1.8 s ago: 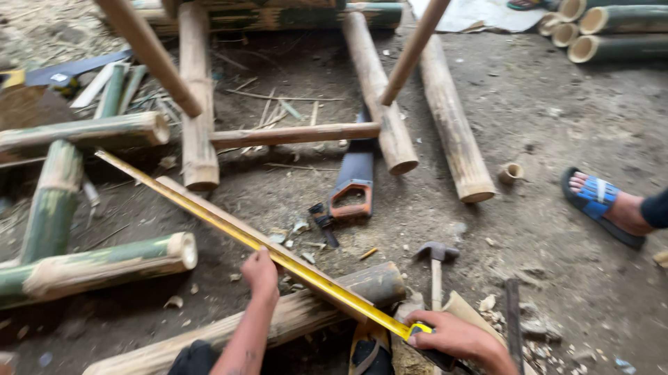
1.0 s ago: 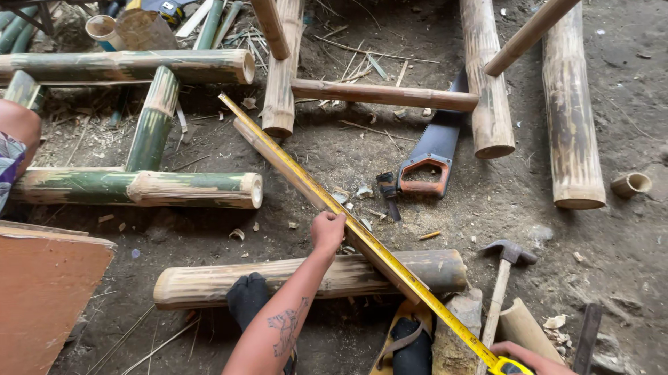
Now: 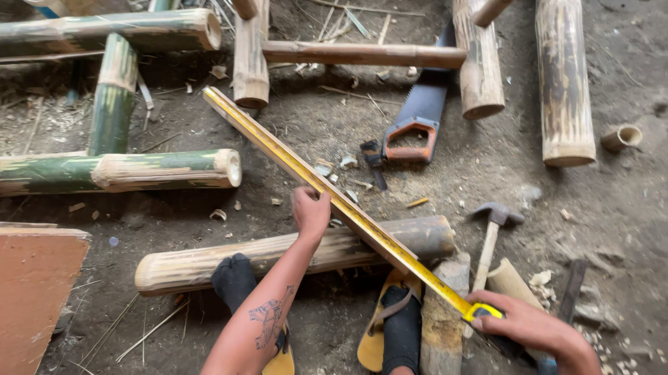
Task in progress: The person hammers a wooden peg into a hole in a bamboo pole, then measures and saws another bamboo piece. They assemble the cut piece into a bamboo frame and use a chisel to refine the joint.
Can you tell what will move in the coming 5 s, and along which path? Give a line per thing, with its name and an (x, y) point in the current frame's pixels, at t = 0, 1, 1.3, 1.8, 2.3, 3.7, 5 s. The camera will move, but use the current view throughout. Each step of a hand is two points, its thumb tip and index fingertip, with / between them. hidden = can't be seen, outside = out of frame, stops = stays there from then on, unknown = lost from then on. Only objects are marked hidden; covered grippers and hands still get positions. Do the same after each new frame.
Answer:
yellow tape measure: (484, 315) (479, 331) (480, 334) (477, 339) (469, 347) (479, 288) hidden
thin brown bamboo pole: (313, 175) (304, 177) (305, 179) (303, 181) (297, 186) (330, 202) (248, 273)
orange-handled hand saw: (421, 109) (421, 109) (421, 109) (421, 109) (421, 109) (421, 109) (410, 130)
left hand: (322, 190)/(312, 192) (385, 251)/(378, 241) (384, 258)/(375, 241) (383, 262)/(372, 240) (378, 264)/(369, 241) (480, 263)/(430, 242) (344, 216)/(317, 223)
right hand: (475, 321)/(463, 302) (468, 338)/(457, 319) (470, 342)/(457, 322) (468, 349)/(457, 322) (464, 357)/(448, 334) (472, 302)/(487, 265) (411, 165)/(430, 163)

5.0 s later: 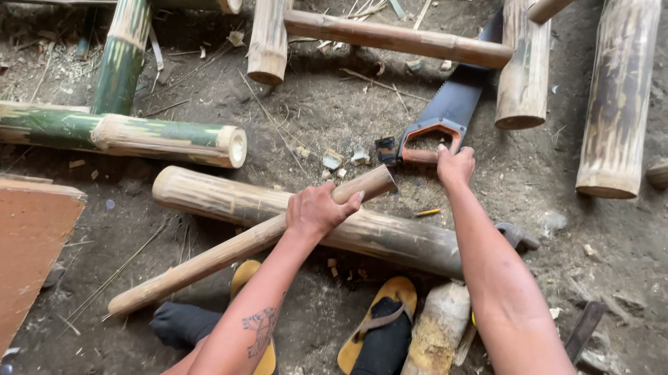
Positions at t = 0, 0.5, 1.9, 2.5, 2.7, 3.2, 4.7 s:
orange-handled hand saw: (451, 109) (488, 163) (401, 276) (410, 289) (339, 186) (357, 230) (327, 196)
left hand: (361, 198)/(332, 199) (366, 178)/(339, 193) (364, 173)/(348, 186) (364, 173)/(348, 183) (367, 170)/(349, 186) (365, 174)/(350, 183) (357, 184)/(346, 177)
right hand: (443, 148)/(465, 148) (504, 210)/(496, 201) (444, 356)/(453, 334) (449, 368)/(454, 342) (396, 261)/(407, 263) (406, 296)/(414, 295) (383, 282)/(397, 278)

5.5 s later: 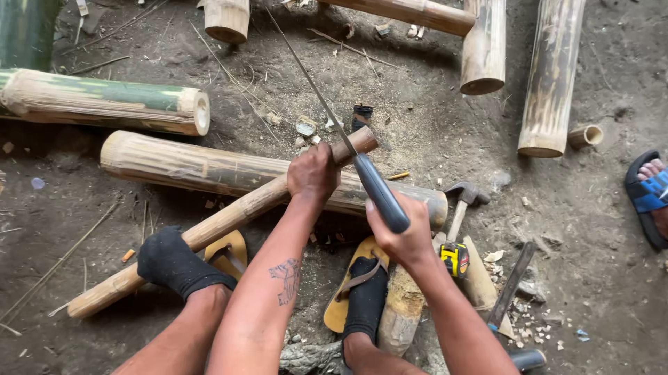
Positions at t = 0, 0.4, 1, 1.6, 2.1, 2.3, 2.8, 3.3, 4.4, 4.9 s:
orange-handled hand saw: (344, 139) (376, 192) (343, 146) (343, 150) (349, 146) (396, 222) (346, 154) (386, 215) (380, 206) (347, 159)
left hand: (329, 159)/(322, 162) (328, 161)/(322, 159) (333, 162)/(317, 164) (328, 162)/(317, 156) (337, 164)/(326, 159) (327, 160)/(317, 149) stops
right hand: (376, 214)/(387, 222) (406, 267)/(411, 259) (370, 215)/(382, 223) (375, 216)/(384, 218) (387, 220)/(397, 225) (434, 303)/(433, 288) (376, 222)/(378, 216) (413, 279)/(416, 263) (403, 267)/(406, 257) (376, 231)/(381, 229)

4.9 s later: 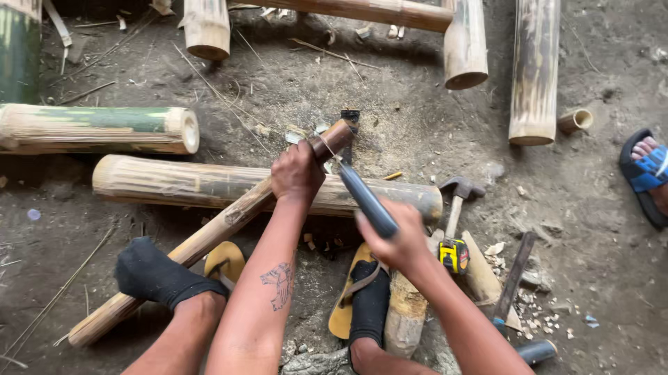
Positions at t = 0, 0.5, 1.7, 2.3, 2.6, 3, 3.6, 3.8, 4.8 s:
thin brown bamboo pole: (215, 231) (207, 238) (206, 230) (244, 182) (237, 175) (251, 180) (204, 236) (275, 142) (255, 241)
orange-handled hand saw: (332, 154) (330, 166) (308, 124) (397, 226) (405, 223) (359, 176) (445, 168) (469, 184) (499, 190)
left hand: (315, 151)/(306, 152) (309, 156)/(300, 144) (318, 162)/(302, 148) (294, 149)/(284, 141) (283, 142)/(271, 127) (298, 148)/(289, 141) (282, 156)/(265, 133) (286, 164)/(267, 138) (329, 194)/(323, 155)
right hand: (366, 225)/(372, 222) (366, 217)/(376, 221) (353, 195)/(362, 196) (456, 318)/(457, 313) (456, 309)/(457, 304) (400, 242)/(409, 244) (447, 232)/(455, 238) (477, 259)/(482, 267) (362, 189)/(366, 151)

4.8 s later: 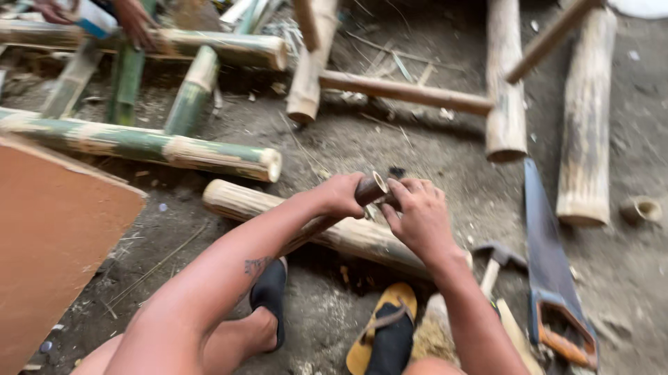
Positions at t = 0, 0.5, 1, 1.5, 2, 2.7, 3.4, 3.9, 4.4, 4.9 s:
thin brown bamboo pole: (303, 233) (324, 174) (224, 246) (230, 252) (229, 243) (208, 256) (320, 218) (323, 207) (405, 161) (475, 171)
thick pale bamboo pole: (334, 229) (334, 229) (334, 229) (334, 229) (334, 229) (334, 229) (334, 229) (334, 229) (334, 229) (323, 215)
short bamboo offcut: hidden hidden hidden (385, 193) (403, 230) (432, 288) (466, 155) stops
left hand: (363, 214)/(365, 187) (321, 193)/(316, 168) (324, 192)/(318, 170) (344, 197)/(343, 183) (346, 181)/(343, 181) (340, 173)/(330, 162) (306, 243)/(304, 208) (310, 232)/(308, 207) (437, 150)/(450, 130) (340, 243)/(354, 202)
right hand: (385, 205)/(391, 178) (339, 183)/(358, 158) (345, 178)/(359, 167) (353, 183)/(367, 182) (347, 200)/(356, 204) (414, 267)/(417, 275) (416, 224)/(416, 219) (424, 216)/(420, 216) (365, 218)/(376, 199) (438, 202)/(453, 181)

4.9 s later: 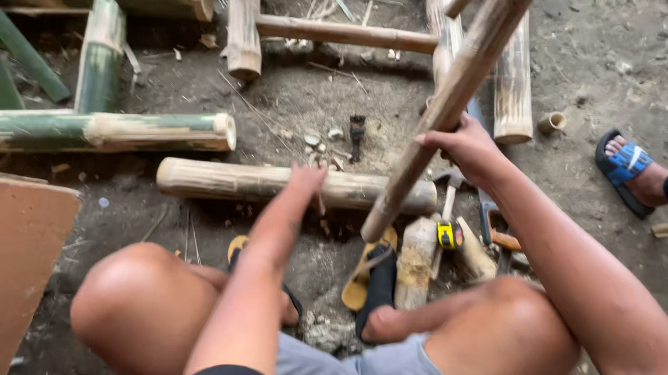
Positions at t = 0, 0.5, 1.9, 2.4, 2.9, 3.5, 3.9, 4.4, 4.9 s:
thin brown bamboo pole: (444, 112) (455, 115) (399, 107) (393, 108) (350, 82) (319, 105) (376, 102) (408, 112) (414, 130)
thick pale bamboo pole: (296, 186) (261, 220) (244, 210) stops
left hand: (317, 210)/(321, 168) (290, 236)/(287, 187) (373, 186)/(378, 134) (371, 186)/(373, 141) (333, 161)/(325, 125) (335, 162)/(327, 126) (370, 168)/(360, 128) (384, 177)/(385, 141) (384, 183)/(385, 150)
right hand: (417, 148)/(423, 126) (427, 140)/(439, 115) (367, 195)/(377, 163) (352, 220)/(364, 201) (353, 212)/(345, 180) (334, 217)/(347, 178) (333, 211)/(341, 187) (333, 210)/(345, 195) (334, 206)/(343, 188)

